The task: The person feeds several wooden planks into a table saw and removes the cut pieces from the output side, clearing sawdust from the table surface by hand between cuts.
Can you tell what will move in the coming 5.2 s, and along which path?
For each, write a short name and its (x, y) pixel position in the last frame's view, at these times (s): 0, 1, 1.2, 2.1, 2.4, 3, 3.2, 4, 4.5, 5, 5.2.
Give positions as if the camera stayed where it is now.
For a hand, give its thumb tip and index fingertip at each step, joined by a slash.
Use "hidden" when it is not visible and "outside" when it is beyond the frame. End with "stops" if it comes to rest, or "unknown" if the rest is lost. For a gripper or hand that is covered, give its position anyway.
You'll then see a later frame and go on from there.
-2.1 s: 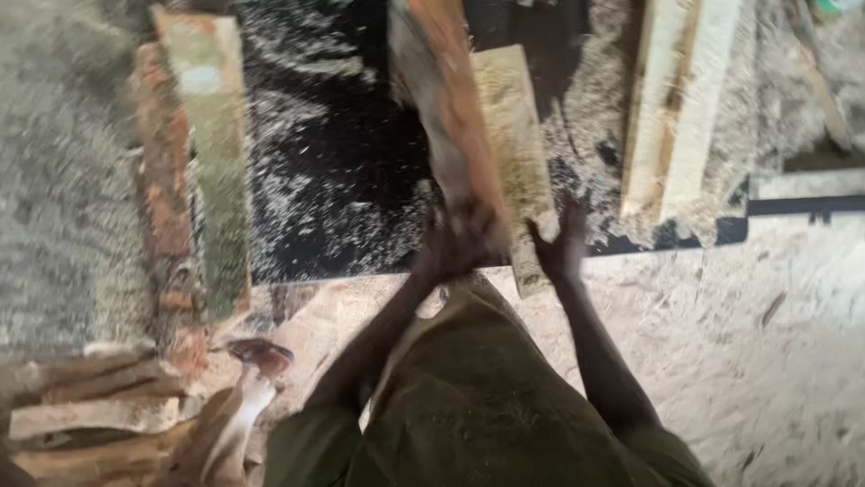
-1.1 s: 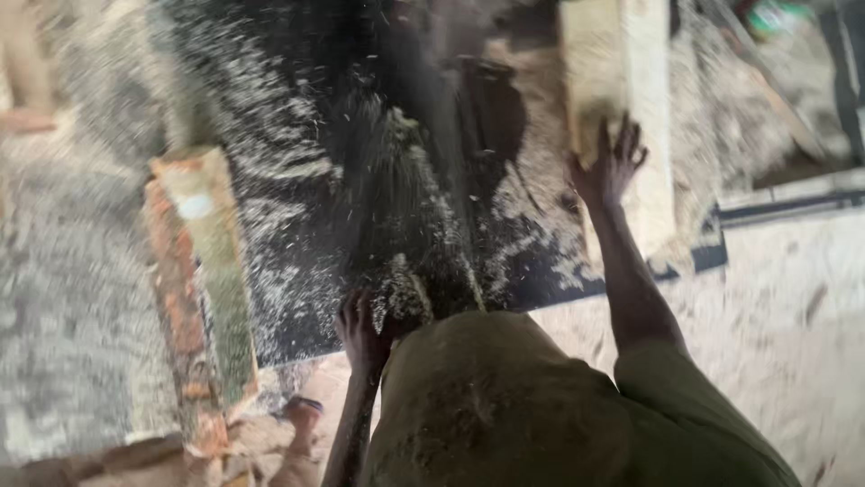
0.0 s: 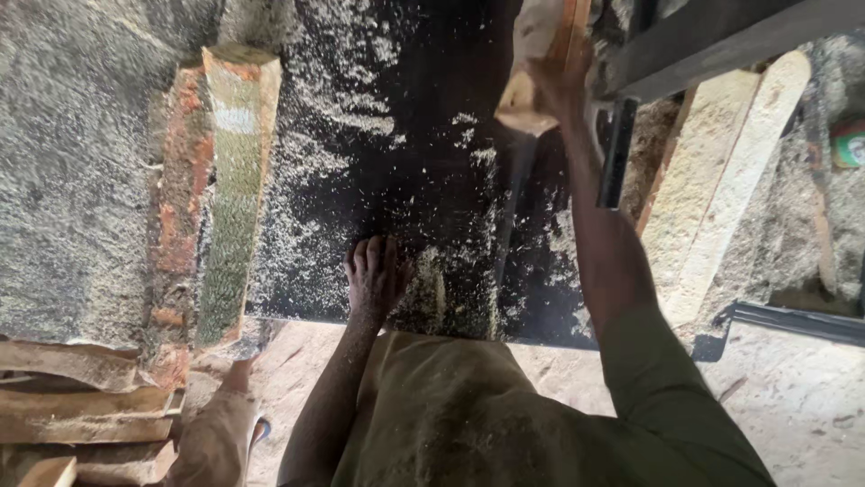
grey and orange bark-edged log slab: (547, 61) (472, 226) (460, 223) hidden hidden hidden (508, 69) (501, 139) (454, 201) hidden hidden
pale yellow sawn plank: (578, 41) (525, 207) (516, 250) (699, 184) (701, 184) (719, 186) stops
pale yellow sawn plank: hidden hidden hidden hidden hidden hidden hidden hidden (505, 196) (515, 220) (598, 203)
left hand: (408, 263)/(391, 237) (482, 367)/(488, 331) (490, 332)/(492, 298) (395, 317)/(382, 291) outside/(531, 473) (360, 262)/(355, 229) (348, 256)/(328, 232) (364, 232)/(342, 209) (498, 352)/(505, 308) (454, 140)/(431, 97) (414, 224)/(404, 194)
right hand: (526, 78)/(581, 26) (524, 291)/(564, 269) (530, 298)/(574, 276) (663, 211)/(711, 189) (637, 217)/(694, 197) (486, 207)/(510, 174) (504, 138)/(549, 105) (515, 101)/(553, 91) (547, 281)/(575, 263) (506, 270)/(557, 239) (582, 242)/(612, 234)

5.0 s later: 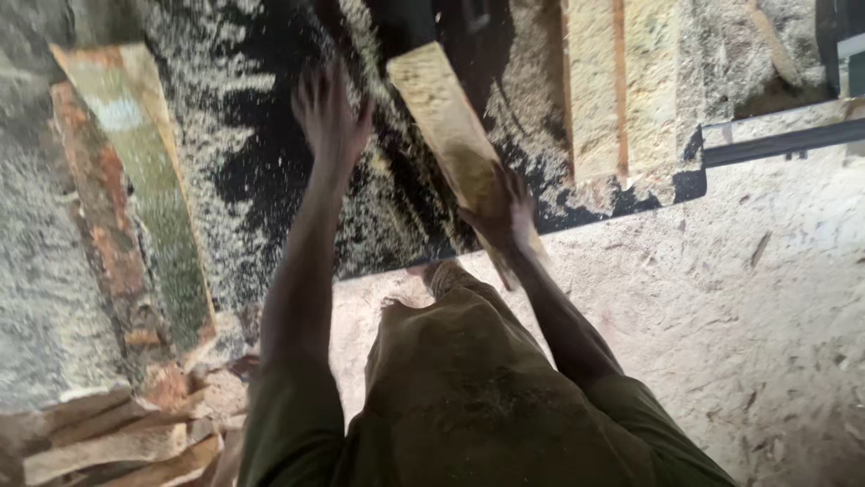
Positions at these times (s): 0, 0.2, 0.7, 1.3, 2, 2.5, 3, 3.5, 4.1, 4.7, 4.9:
grey and orange bark-edged log slab: hidden hidden hidden outside (406, 118) (415, 134) (352, 147) (288, 165) (217, 185) stops
pale yellow sawn plank: (459, 156) (527, 115) (581, 21) (595, 33) stops
left hand: (372, 100)/(332, 63) (366, 197)/(345, 171) (363, 227)/(335, 203) (347, 204)/(320, 187) (381, 248)/(356, 228) (377, 145)/(384, 147) (378, 339)/(360, 332) (377, 414)/(368, 428) (360, 252)/(344, 242) (343, 165)/(323, 152) (346, 173)/(325, 161)
right hand: (470, 206)/(505, 158) (529, 153)/(554, 134) (560, 83)/(598, 48) (490, 94)/(530, 44) (396, 192)/(419, 137) (459, 238)/(460, 205) (375, 226)/(364, 195) (387, 224)/(380, 189) (465, 154)/(484, 135) (451, 120)/(470, 90) (435, 11)/outside

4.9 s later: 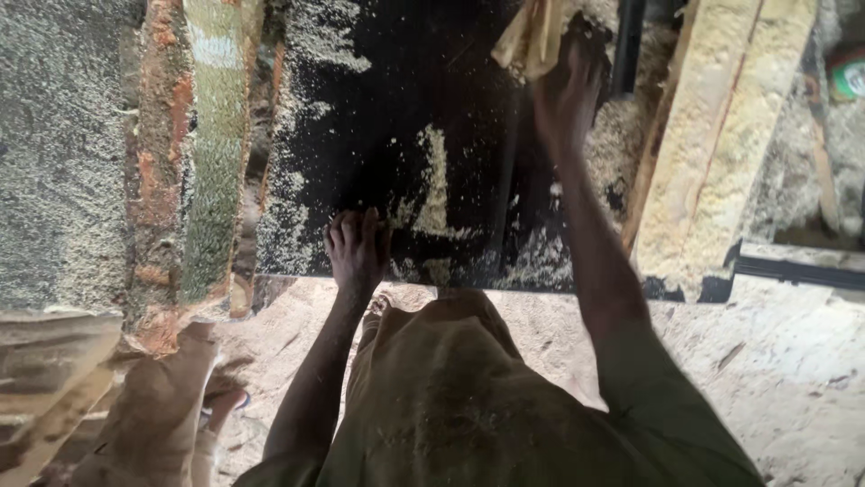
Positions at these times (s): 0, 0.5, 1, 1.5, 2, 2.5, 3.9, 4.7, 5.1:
narrow plank with orange edge: (543, 38) (541, 62) (512, 206) (603, 201) (732, 144) (732, 144) (732, 144) (732, 144) hidden
thin bark offcut strip: (514, 38) (504, 71) (463, 126) (439, 95) (419, 68) (292, 143) (283, 83) hidden hidden
pinkish sawn plank: hidden hidden hidden hidden hidden (533, 62) (537, 116) (549, 228) (677, 192)
curved bark-edged slab: hidden hidden hidden hidden hidden hidden (506, 113) (497, 232) (485, 224)
left hand: (387, 227)/(370, 208) (385, 227)/(366, 207) (388, 219)/(358, 196) (483, 24)/outside (376, 146)/(364, 123) (344, 225)/(336, 206) (514, 171)/(482, 159) (484, 360)/(480, 334) (463, 348)/(462, 325)
right hand: (534, 84)/(575, 53) (539, 49)/(566, 46) (511, 308)/(524, 298) (559, 314)/(599, 296) (606, 199)/(661, 171) (500, 226)/(530, 200) (501, 104)/(568, 64) (531, 355)/(578, 330) (691, 209)/(736, 197)

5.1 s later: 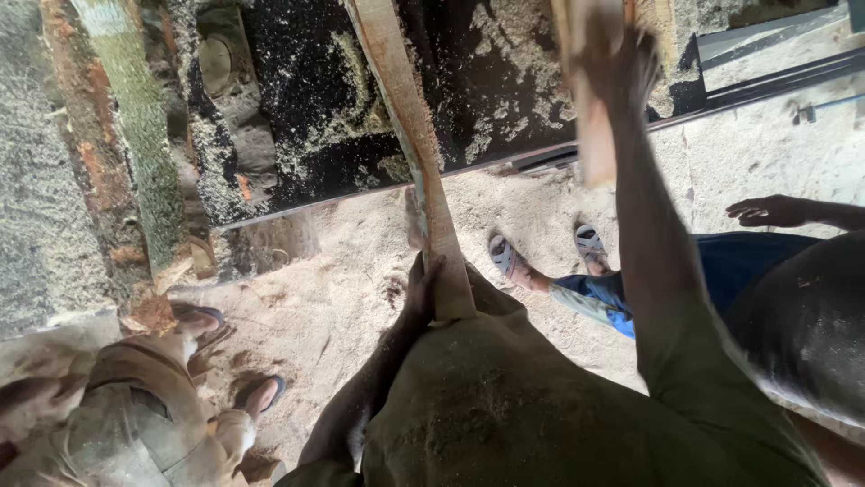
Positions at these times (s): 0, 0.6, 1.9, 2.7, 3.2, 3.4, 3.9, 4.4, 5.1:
pinkish sawn plank: (595, 68) (621, 20) stops
curved bark-edged slab: (412, 135) (353, 90) outside outside (398, 139) (432, 131) outside (248, 17) (181, 58)
cream sawn plank: hidden hidden hidden outside (467, 121) (516, 140) (593, 85) outside outside
left hand: (440, 259)/(438, 247) (348, 120)/(336, 126) (390, 194)/(370, 177) (397, 39)/(381, 39) (452, 266)/(429, 243) (470, 267)/(454, 244) (296, 1)/outside (386, 268)/(363, 258) (254, 109)/(206, 73)
right hand: (579, 48)/(612, 21) (464, 108)/(488, 87) (417, 145)/(418, 107) outside (482, 195)/(493, 181) (516, 229)/(539, 205) (559, 134)/(601, 101) (539, 68)/(574, 19) (429, 124)/(441, 86)

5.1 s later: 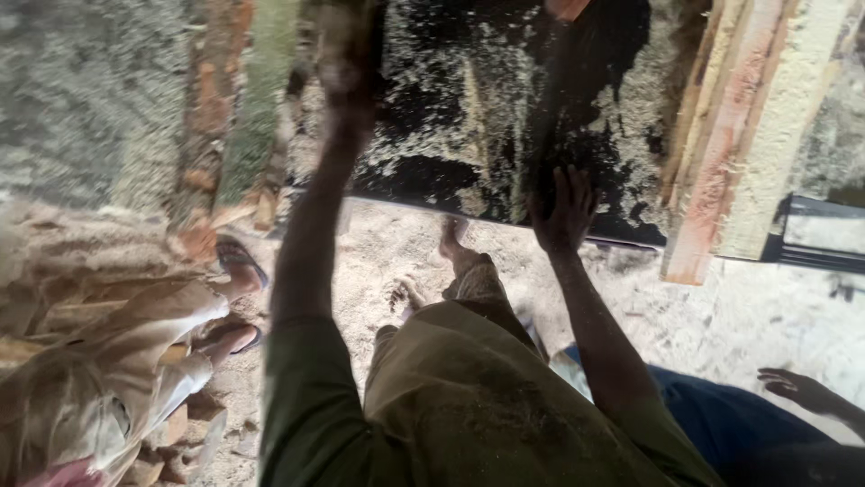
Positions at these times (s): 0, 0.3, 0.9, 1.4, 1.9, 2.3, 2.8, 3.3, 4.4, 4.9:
pale plank with reddish ends: (565, 8) (565, 8) (561, 53) (501, 211) (496, 207) (435, 269) (335, 280) outside hidden hidden
pale plank with reddish knot: hidden (577, 43) (577, 65) (587, 202) (785, 227) (780, 174) (780, 174) (780, 174) (780, 174) hidden
yellowish bark-edged slab: hidden hidden hidden hidden hidden hidden outside outside (561, 32) (523, 150)
narrow cream plank: hidden hidden hidden hidden hidden hidden hidden hidden (587, 31) (564, 143)
left hand: (383, 108)/(358, 62) (448, 125)/(440, 72) (551, 159)/(524, 120) (479, 294)/(483, 274) (442, 287)/(456, 282) (362, 398)/(363, 383) (354, 379)/(356, 377) outside (548, 111)/(527, 79) (520, 304)/(500, 264)
right hand: (532, 193)/(560, 166) (554, 86)/(600, 58) (538, 87)/(574, 84) (551, 289)/(599, 261) (694, 273)/(752, 261) (460, 263)/(452, 248) (346, 275)/(340, 274) (413, 214)/(417, 152) (544, 45)/(598, 42) (547, 253)/(569, 239)

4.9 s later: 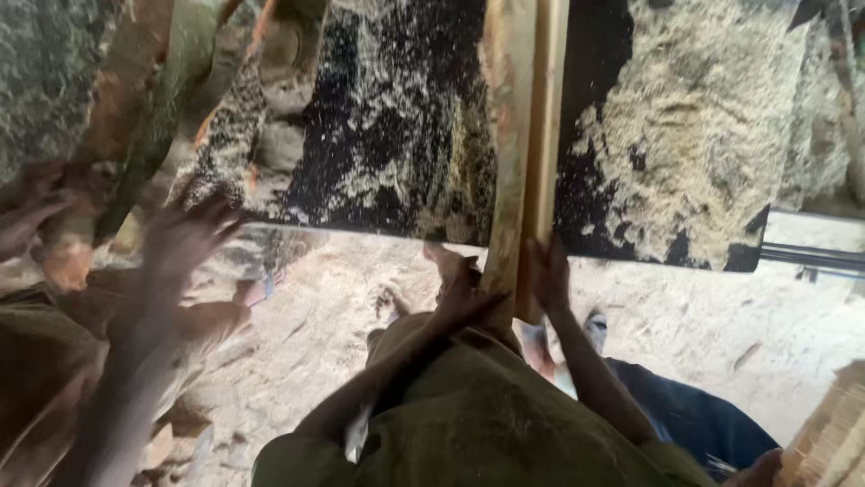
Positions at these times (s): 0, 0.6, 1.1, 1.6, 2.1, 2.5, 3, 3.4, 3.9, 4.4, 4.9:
yellowish bark-edged slab: (507, 149) outside outside outside outside hidden hidden hidden hidden hidden hidden
narrow cream plank: (543, 149) (595, 157) (709, 98) (726, 79) stops
orange-brown wood slab: hidden hidden hidden hidden outside (531, 7) (514, 77) (501, 117) outside stops
pale plank with orange edge: hidden hidden hidden hidden outside outside (551, 73) (554, 165) (685, 71) (712, 30) (712, 30)
tan split log piece: hidden hidden hidden hidden hidden hidden hidden hidden hidden outside (577, 15)
left hand: (506, 289)/(488, 256) outside (405, 298)/(382, 284) (406, 303)/(392, 294) (512, 60)/(491, 21) (528, 28)/(503, 4) (504, 181)/(480, 157) (497, 218)/(487, 206) (471, 65)/(437, 19) (450, 111)/(424, 75) (455, 107)/(428, 74)
right hand: (530, 243)/(549, 232) (566, 268)/(612, 246) (648, 142)/(697, 120) (417, 287)/(409, 240) outside outside (519, 128)/(549, 112) (537, 251)/(583, 225) (653, 86)/(696, 55) outside outside

